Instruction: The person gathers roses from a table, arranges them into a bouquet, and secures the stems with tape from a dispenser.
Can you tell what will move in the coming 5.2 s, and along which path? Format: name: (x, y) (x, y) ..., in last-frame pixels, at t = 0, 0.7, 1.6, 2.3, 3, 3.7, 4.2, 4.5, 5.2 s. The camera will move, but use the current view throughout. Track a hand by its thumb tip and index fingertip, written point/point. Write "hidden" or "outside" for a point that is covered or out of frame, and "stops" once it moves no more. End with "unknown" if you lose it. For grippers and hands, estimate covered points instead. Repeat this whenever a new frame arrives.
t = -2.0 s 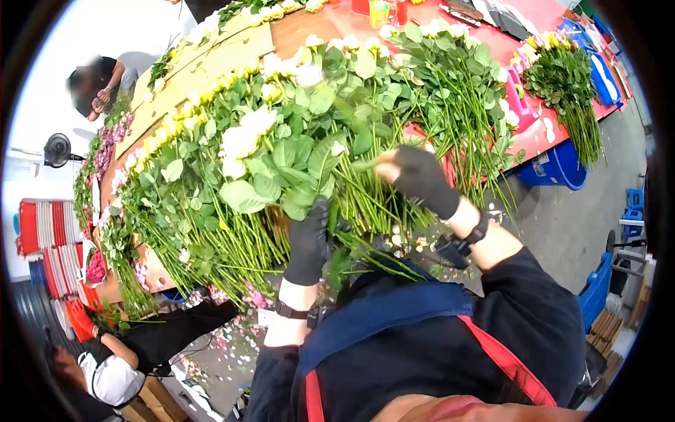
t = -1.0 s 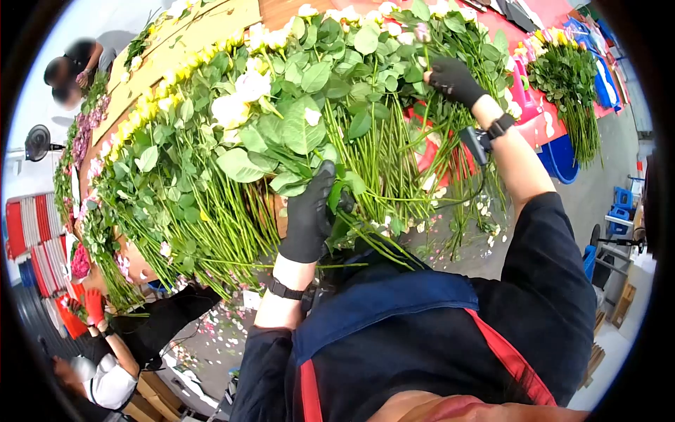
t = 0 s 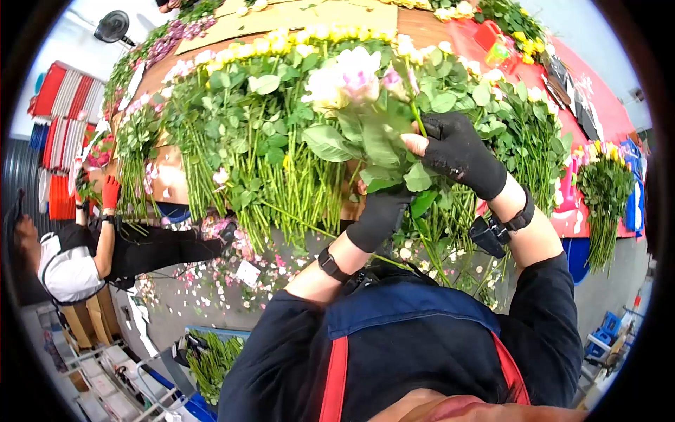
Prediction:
mixed-color rose bouquet: (374, 148) (277, 190) (281, 176) (311, 150) (303, 182) (262, 252) (215, 254) (219, 220) (179, 197)
left hand: (414, 197)/(418, 177) (354, 230)/(361, 207) (306, 187)/(323, 190) (356, 169)/(366, 172) (331, 206)/(343, 197) (281, 261)/(298, 254) (232, 250)/(246, 242) (244, 225)/(252, 216) (195, 209)/(202, 199)
right hand: (406, 141)/(427, 148) (239, 174)/(269, 165) (458, 151)/(468, 163) (440, 174)/(446, 154) (385, 200)/(387, 206) (353, 217)/(358, 209) (488, 131)/(496, 125) (377, 160)/(385, 163) (362, 151)/(376, 150)

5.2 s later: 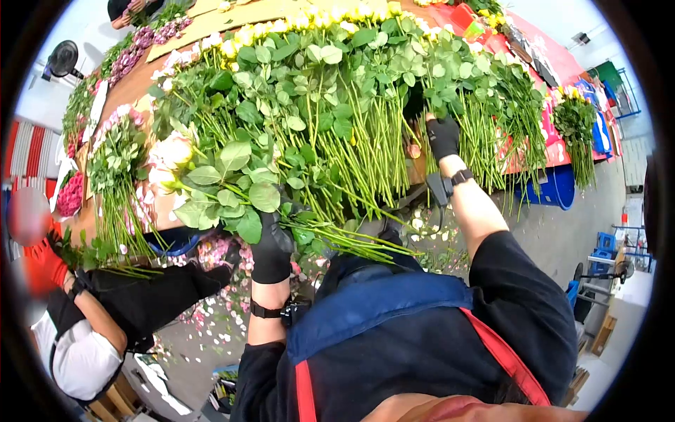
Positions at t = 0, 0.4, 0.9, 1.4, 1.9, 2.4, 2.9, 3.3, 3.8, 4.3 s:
mixed-color rose bouquet: (234, 195) (252, 159) (261, 164) (249, 185) (252, 183) (246, 201) (213, 245) (220, 273) (200, 246) (134, 236)
left hand: (263, 204)/(270, 190) (279, 179)/(285, 163) (293, 181)/(309, 168) (282, 205)/(292, 189) (279, 209)/(293, 193) (274, 215)/(289, 198) (237, 251)/(242, 230) (256, 277)/(241, 266) (233, 256)/(242, 234) (161, 244)/(164, 233)
right hand: (426, 113)/(431, 113) (458, 119)/(455, 130) (367, 207)/(363, 196) (339, 210)/(336, 192) (348, 212)/(351, 199) (326, 239)/(316, 225) (419, 109)/(423, 99) (345, 210)/(351, 200) (283, 249)/(281, 241) (180, 243)/(187, 234)

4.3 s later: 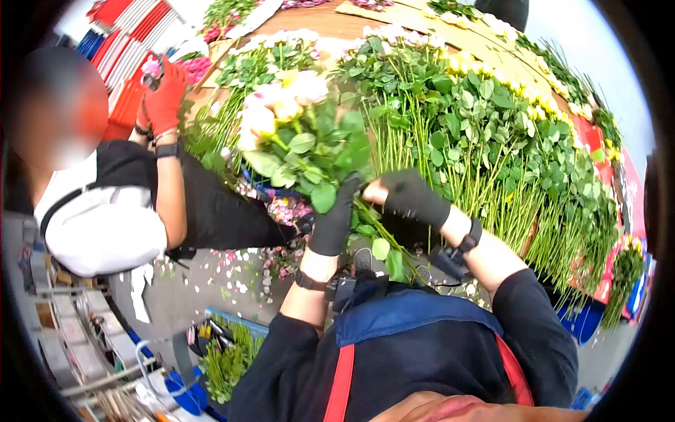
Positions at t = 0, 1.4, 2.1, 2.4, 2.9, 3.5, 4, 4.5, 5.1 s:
mixed-color rose bouquet: (316, 153) (509, 218) (595, 338) (611, 332) (616, 325) (624, 295) (620, 280) (606, 287) (623, 291)
left hand: (355, 182)/(356, 173) (518, 253)/(523, 241) (583, 367)/(585, 364) (592, 354)/(599, 346) (602, 338)/(603, 336) (610, 311)/(611, 307) (617, 305)/(614, 297) (608, 297)/(607, 293) (622, 304)/(621, 295)
right hand: (373, 193)/(378, 189) (511, 293)/(516, 289) (571, 367)/(570, 365) unknown

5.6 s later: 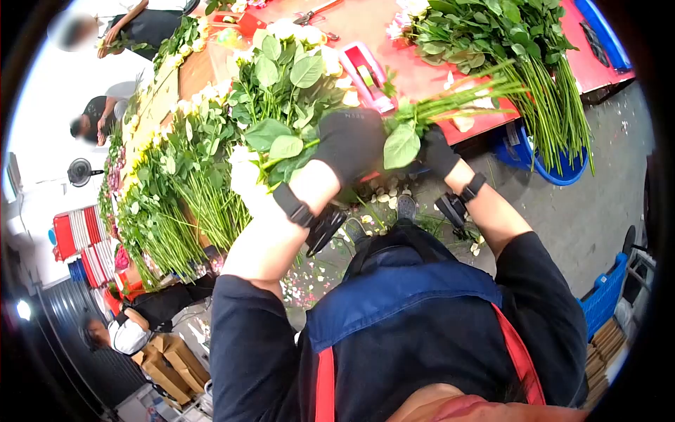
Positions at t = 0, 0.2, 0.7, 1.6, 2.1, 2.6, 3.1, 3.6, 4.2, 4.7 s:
mixed-color rose bouquet: (343, 132) (323, 131) (362, 152) (398, 197) (424, 222) (451, 231) (437, 163) (512, 21) (476, 33) (476, 33)
large bundle of cream roses: (283, 90) (283, 90) (283, 90) (283, 90) (283, 90) (283, 90) (283, 90) (283, 90) (283, 90) (292, 105)
left hand: (380, 139)/(365, 134) (370, 123)/(360, 120) (416, 161)/(385, 156) (427, 207)/(419, 189) (467, 236)/(452, 225) (489, 248)/(472, 246) (478, 204)/(459, 164) (559, 123)/(595, 97) (262, 179)/(225, 163) (260, 194)/(253, 169)
right hand: (403, 143)/(399, 133) (391, 149)/(388, 148) (469, 150)/(472, 128) (467, 218)/(472, 178) (481, 215)/(499, 167) (512, 215)/(531, 171) (496, 216)/(482, 196) (567, 129)/(574, 113) (313, 180)/(327, 191) (267, 157)/(269, 153)

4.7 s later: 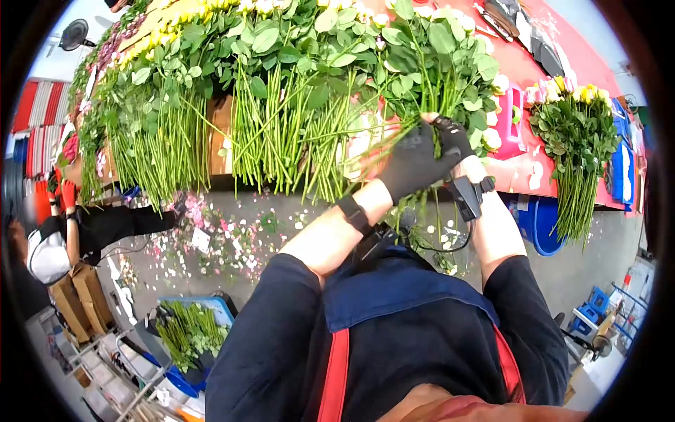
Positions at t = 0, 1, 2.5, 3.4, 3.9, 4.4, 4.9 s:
white and pink rose bouquet: hidden hidden hidden (492, 66) (508, 41) (345, 110) (279, 161)
large bundle of cream roses: (435, 84) (524, 103) (466, 80) (459, 72) stops
left hand: (461, 158)/(425, 121) (460, 153)/(441, 165) (412, 128)/(401, 109) (452, 164)/(448, 160) (422, 169)/(422, 165) (385, 143)/(407, 131) (306, 193)/(321, 185)
right hand: (430, 118)/(424, 115) (524, 142)/(512, 128) (485, 115)/(483, 109) (479, 96)/(487, 94) (507, 107)/(509, 107) (412, 219)/(413, 202) (444, 102)/(451, 105)

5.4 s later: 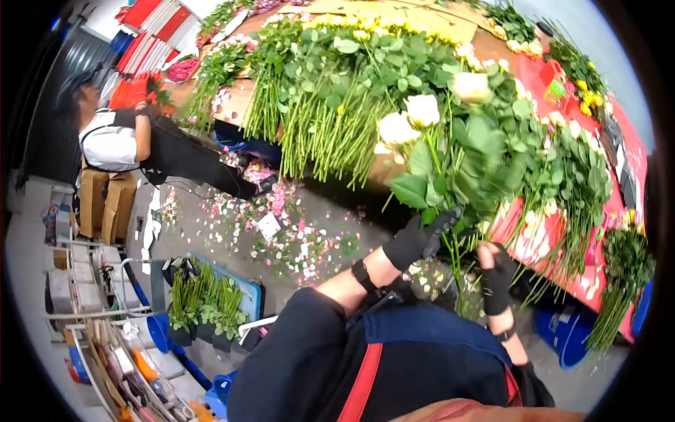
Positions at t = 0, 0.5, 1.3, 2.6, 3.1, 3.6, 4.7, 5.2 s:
white and pink rose bouquet: (435, 185) (394, 188) (437, 169) (490, 167) (479, 163) (477, 161) (353, 125) (328, 106)
left hand: (447, 230)/(453, 210) (408, 227)/(420, 207) (447, 187)/(454, 189) (498, 215)/(500, 191) (489, 175)/(498, 188) (493, 172)/(495, 179) (369, 137)/(380, 145) (343, 123)/(348, 131)
right hand: (483, 249)/(482, 244) (426, 267)/(429, 262) (555, 218)/(550, 229) (510, 236)/(511, 231) (512, 223)/(509, 227) (550, 240)/(550, 244) (500, 158)/(500, 164) (502, 166)/(502, 167)

